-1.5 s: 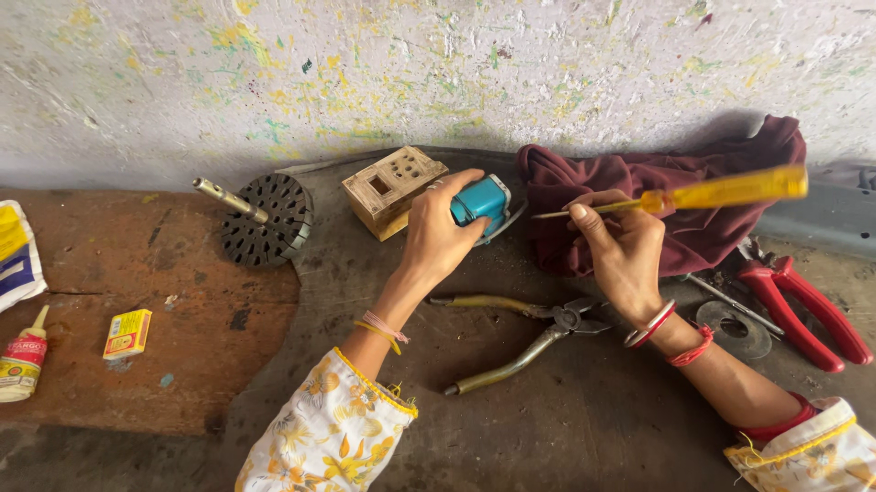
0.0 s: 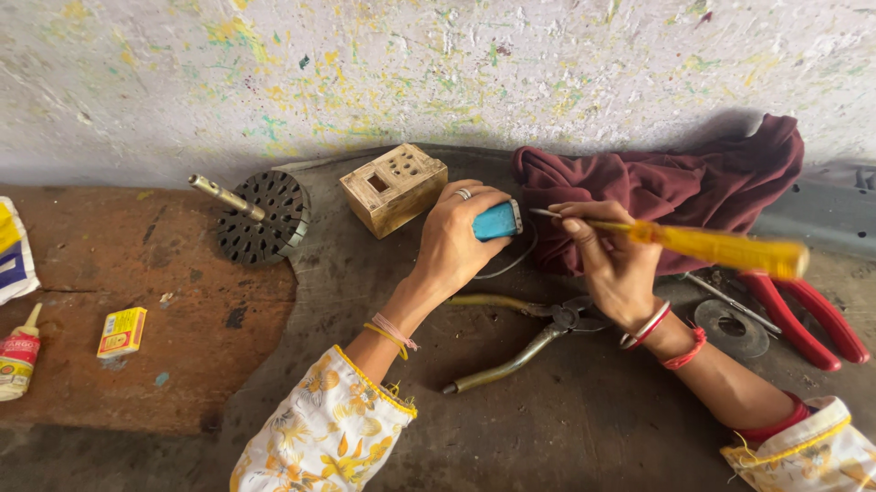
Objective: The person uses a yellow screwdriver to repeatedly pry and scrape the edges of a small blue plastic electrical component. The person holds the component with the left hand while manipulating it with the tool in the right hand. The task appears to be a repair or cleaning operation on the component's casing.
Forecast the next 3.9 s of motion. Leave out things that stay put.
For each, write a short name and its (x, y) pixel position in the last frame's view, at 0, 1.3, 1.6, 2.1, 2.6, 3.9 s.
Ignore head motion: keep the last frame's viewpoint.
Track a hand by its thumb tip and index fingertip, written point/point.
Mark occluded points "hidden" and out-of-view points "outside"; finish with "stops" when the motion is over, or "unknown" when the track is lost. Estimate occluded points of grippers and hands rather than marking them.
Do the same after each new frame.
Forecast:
yellow-handled screwdriver: (671, 238) (601, 289) (584, 314) (585, 311) (582, 306) (594, 313)
right hand: (570, 218)/(567, 209) (533, 236)/(530, 220) (518, 266)/(512, 251) (513, 268)/(507, 255) (508, 261)/(500, 246) (520, 269)/(514, 258)

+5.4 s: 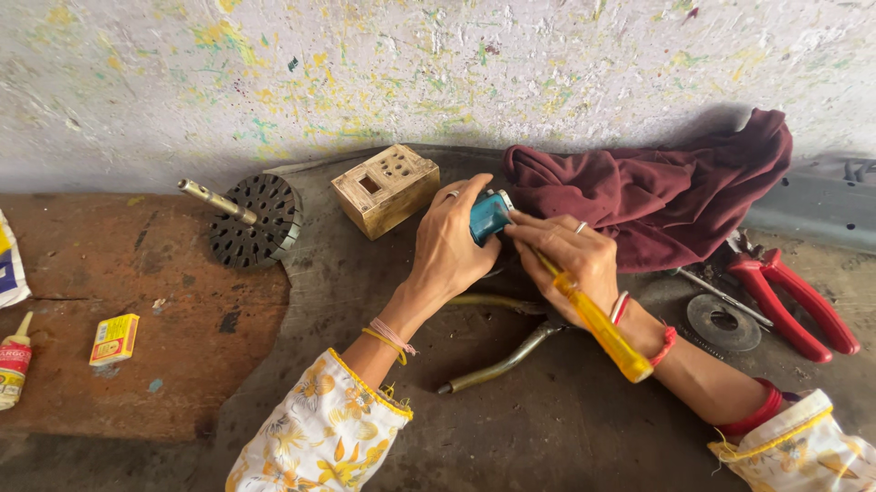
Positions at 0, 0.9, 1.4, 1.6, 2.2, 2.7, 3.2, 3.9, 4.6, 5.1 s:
yellow-handled screwdriver: (582, 303) (561, 320) (569, 303) (565, 314) (565, 307) (570, 305) (618, 270) (627, 264) (596, 304) (628, 236)
left hand: (491, 236)/(487, 174) (496, 232)/(482, 164) (493, 229)/(483, 167) (493, 229)/(485, 169) (494, 229)/(486, 172) (492, 230)/(484, 172) (487, 211)/(466, 172) (494, 211)/(491, 190) (487, 197)/(481, 186) (534, 255)/(519, 238)
right hand: (522, 245)/(513, 227) (518, 268)/(497, 248) (526, 246)/(513, 229) (520, 261)/(505, 241) (520, 252)/(506, 236) (520, 250)/(506, 236) (551, 216)/(549, 202) (544, 227)/(540, 215) (526, 250)/(526, 242) (553, 204)/(552, 189)

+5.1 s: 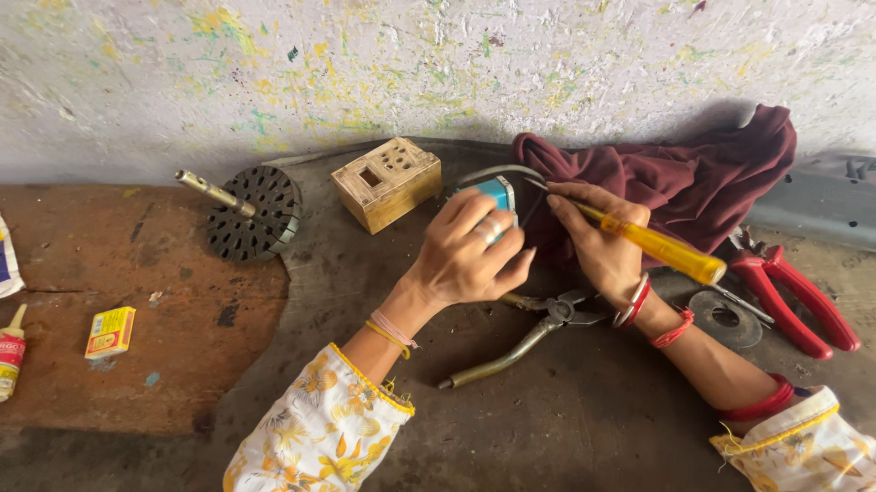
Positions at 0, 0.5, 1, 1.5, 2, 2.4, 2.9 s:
small blue plastic electrical component: (490, 198) (495, 212) (495, 215) (494, 215) (491, 213) (498, 203) (473, 206)
yellow-handled screwdriver: (630, 231) (632, 231) (655, 261) (672, 222) (659, 217) stops
left hand: (535, 250)/(521, 232) (499, 243)/(491, 177) (497, 210)/(474, 182) (494, 198)/(466, 191) (487, 196)/(473, 186) (507, 231)/(493, 177) (472, 211)/(474, 173)
right hand: (555, 198)/(554, 183) (556, 202)/(556, 190) (572, 203)/(573, 193) (573, 204)/(572, 205) (566, 202)/(566, 202) (569, 199)/(570, 199) (562, 206)/(560, 206)

